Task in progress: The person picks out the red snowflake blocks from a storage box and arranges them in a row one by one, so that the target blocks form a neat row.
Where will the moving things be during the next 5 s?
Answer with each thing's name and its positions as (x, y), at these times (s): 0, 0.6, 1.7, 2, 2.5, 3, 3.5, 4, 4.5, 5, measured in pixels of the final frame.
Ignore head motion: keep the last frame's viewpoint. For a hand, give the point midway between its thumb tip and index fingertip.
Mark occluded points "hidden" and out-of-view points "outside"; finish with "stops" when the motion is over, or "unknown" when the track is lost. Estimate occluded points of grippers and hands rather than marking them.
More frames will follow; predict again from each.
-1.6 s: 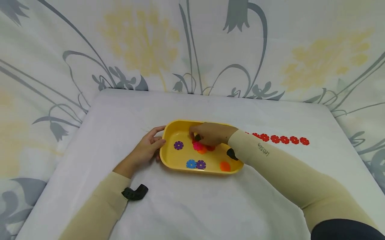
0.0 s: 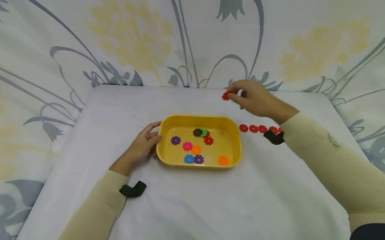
red snowflake block: (226, 96) (316, 112) (313, 132) stops
red snowflake block: (207, 134) (207, 134) (207, 134) (207, 134) hidden hidden hidden (206, 138) (205, 142) (236, 119)
right hand: (228, 101) (315, 113) unknown

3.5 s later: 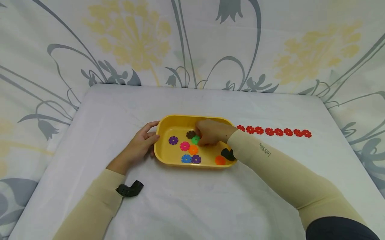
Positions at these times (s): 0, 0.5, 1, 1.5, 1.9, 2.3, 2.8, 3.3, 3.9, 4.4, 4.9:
red snowflake block: hidden (203, 138) (203, 142) (233, 119) (278, 112) (315, 120) (319, 134) stops
right hand: (200, 141) (202, 140) (204, 139) (237, 120) (282, 113) (317, 119) (322, 135) unknown

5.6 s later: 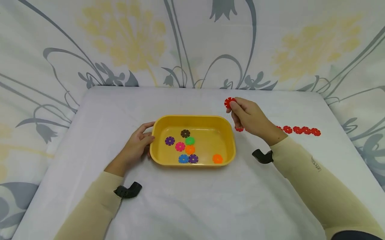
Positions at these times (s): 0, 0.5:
red snowflake block: (230, 103) (234, 125)
right hand: (228, 111) (238, 129)

